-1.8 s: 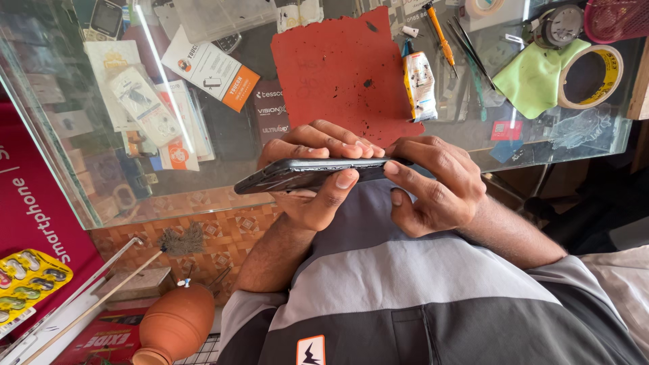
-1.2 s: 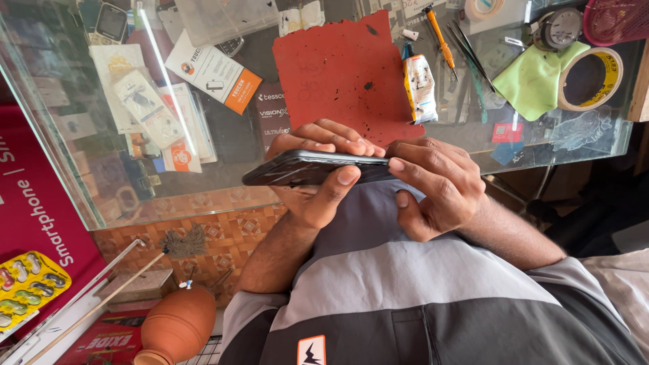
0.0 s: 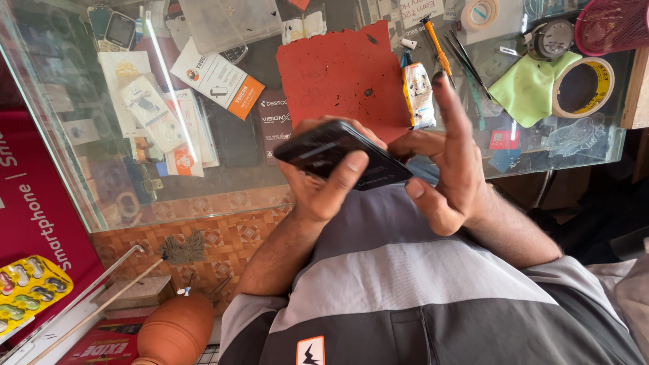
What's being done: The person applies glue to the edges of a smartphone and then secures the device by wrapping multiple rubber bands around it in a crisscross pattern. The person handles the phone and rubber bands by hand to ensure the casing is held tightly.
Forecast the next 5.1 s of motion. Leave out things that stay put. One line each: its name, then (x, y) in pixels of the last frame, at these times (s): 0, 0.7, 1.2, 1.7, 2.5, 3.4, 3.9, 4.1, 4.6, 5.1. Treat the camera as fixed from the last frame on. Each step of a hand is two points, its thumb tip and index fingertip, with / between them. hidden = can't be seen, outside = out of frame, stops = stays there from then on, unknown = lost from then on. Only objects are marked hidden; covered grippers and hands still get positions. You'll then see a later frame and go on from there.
black smartphone: (340, 157) (345, 152) (342, 154) (340, 160) (370, 170) (372, 170) (372, 173) (377, 187) (388, 197) (367, 177)
left hand: (358, 156)/(347, 135) (330, 163)/(308, 138) (325, 165)/(308, 145) (369, 162)/(350, 141) (391, 168)/(377, 146) (381, 162)/(376, 141) (389, 165)/(378, 146) (399, 191)/(380, 166) (409, 207)/(389, 185) (381, 181)/(372, 163)
right hand: (414, 180)/(446, 85) (414, 160)/(471, 110) (413, 156)/(477, 117) (405, 169)/(428, 144) (411, 157)/(409, 150) (412, 165)/(395, 156) (404, 162)/(420, 138) (405, 190)/(415, 154) (407, 193)/(415, 173) (431, 168)/(431, 124)

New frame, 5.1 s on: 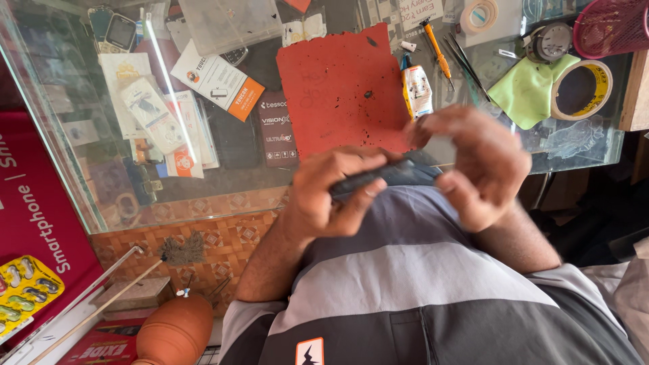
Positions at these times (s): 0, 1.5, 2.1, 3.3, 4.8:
black smartphone: (367, 178) (360, 139) (361, 140) (349, 140) (381, 161)
yellow and white glue tube: (416, 92) (420, 161) (419, 159) (444, 77) (433, 98)
left hand: (382, 183)/(372, 164) (370, 136)/(363, 118) (372, 137)/(364, 118) (361, 138)/(359, 118) (382, 182)/(373, 111)
right hand: (432, 170)/(432, 126) (412, 158)/(415, 152) (414, 156)/(414, 149) (447, 82)/(455, 68) (397, 161)/(429, 109)

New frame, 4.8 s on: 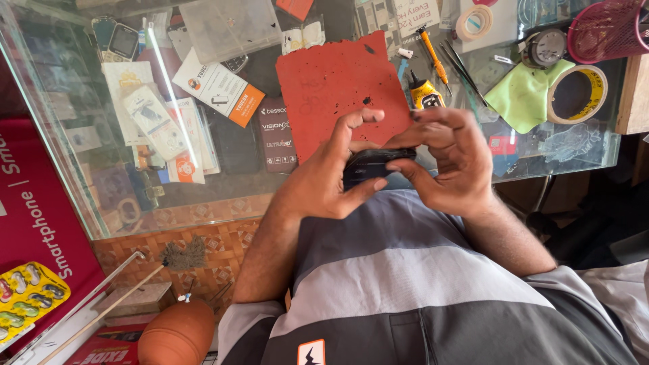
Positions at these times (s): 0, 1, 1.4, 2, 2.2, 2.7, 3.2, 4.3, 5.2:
black smartphone: (377, 163) (323, 131) (327, 136) (334, 146) (335, 146) (335, 144) (328, 140) (339, 145) (341, 148)
yellow and white glue tube: (427, 98) (427, 98) (423, 104) (425, 131) (419, 146) (436, 113) (433, 90) (438, 127) (414, 151)
left hand: (379, 183)/(369, 115) (320, 112)/(302, 97) (331, 124)/(313, 107) (347, 133)/(330, 125) (357, 146)/(338, 132) (358, 141)/(342, 127) (345, 133)/(329, 122) (341, 129)/(347, 120) (354, 140)/(343, 129)
right hand: (393, 163)/(423, 111) (377, 170)/(401, 110) (416, 116)/(431, 84) (425, 133)/(418, 110) (415, 154)/(412, 150) (432, 117)/(430, 95) (446, 112)/(443, 87) (425, 139)/(452, 98) (436, 145)/(427, 139)

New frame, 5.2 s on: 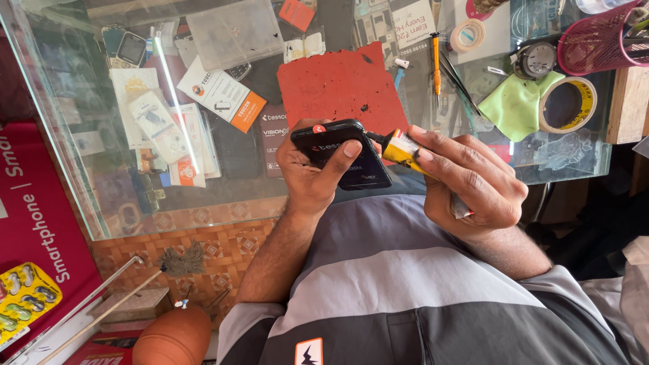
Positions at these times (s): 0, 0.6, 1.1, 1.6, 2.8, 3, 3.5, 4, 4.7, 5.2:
black smartphone: (341, 153) (337, 151) (336, 150) (332, 147) (324, 144) (324, 143) stops
yellow and white glue tube: (411, 155) (406, 154) (406, 155) (402, 156) (404, 162) (403, 169) (405, 172) (401, 167) stops
left hand: (354, 145)/(343, 134) (348, 142)/(338, 128) (347, 137)/(337, 128) (339, 132)/(337, 121) (312, 118)/(315, 113) (310, 119)/(314, 112) (308, 117)/(312, 110) (316, 121)/(317, 113) (318, 119)/(318, 113) (311, 117)/(309, 108)
right hand: (432, 151)/(424, 144) (435, 156)/(418, 148) (437, 161)/(416, 148) (432, 161)/(414, 148) (431, 167)/(415, 154) (427, 170)/(415, 160) (431, 172)/(418, 164) (428, 167)/(413, 158) stops

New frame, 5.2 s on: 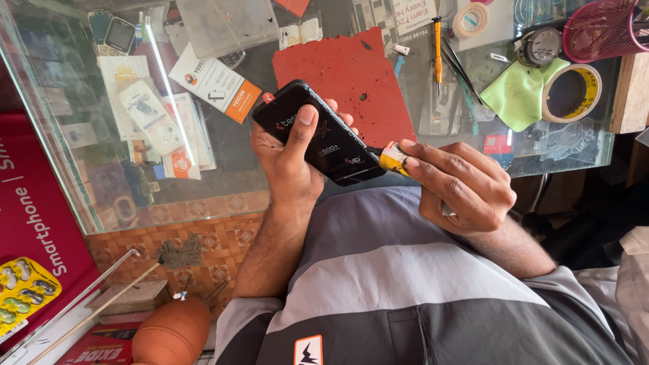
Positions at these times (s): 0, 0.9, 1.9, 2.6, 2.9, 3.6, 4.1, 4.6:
black smartphone: (319, 133) (310, 130) (301, 126) (300, 124) (303, 124) (311, 121) (305, 125) (302, 129)
yellow and white glue tube: (403, 161) (406, 166) (410, 170) (407, 169) (449, 133) (442, 98) stops
left hand: (310, 109)/(308, 100) (294, 105)/(295, 97) (274, 98)/(277, 93) (268, 96)/(274, 91) (262, 91)/(280, 85) (265, 88)/(284, 80) (259, 98)/(277, 90) (265, 110)/(270, 101)
right hand: (433, 164)/(415, 153) (436, 163)/(418, 155) (439, 169)/(419, 158) (435, 171)/(417, 159) (456, 131)/(455, 117) (395, 173)/(380, 158) (391, 171)/(376, 152) (391, 165)/(382, 145)

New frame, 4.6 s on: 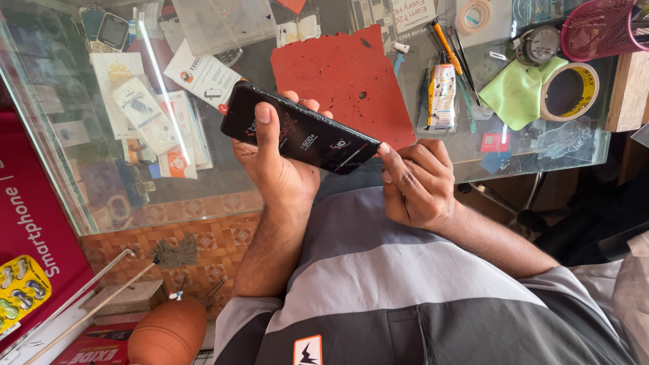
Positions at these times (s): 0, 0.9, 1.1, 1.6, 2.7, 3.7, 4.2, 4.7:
black smartphone: (301, 128) (310, 150) (318, 152) (326, 158) (337, 166) (357, 180) (343, 163) (324, 146)
left hand: (263, 108)/(268, 99) (320, 145)/(290, 129) (329, 150)/(298, 128) (344, 156)/(316, 138) (360, 167)/(338, 149) (382, 169)/(361, 157) (352, 169)/(337, 142) (287, 136)/(292, 118)
right hand: (391, 163)/(382, 143) (385, 164)/(376, 142) (387, 165)/(376, 142) (388, 164)/(376, 144) (385, 174)/(376, 154) (421, 214)/(405, 205) (424, 179)/(468, 132) (391, 196)/(426, 145)

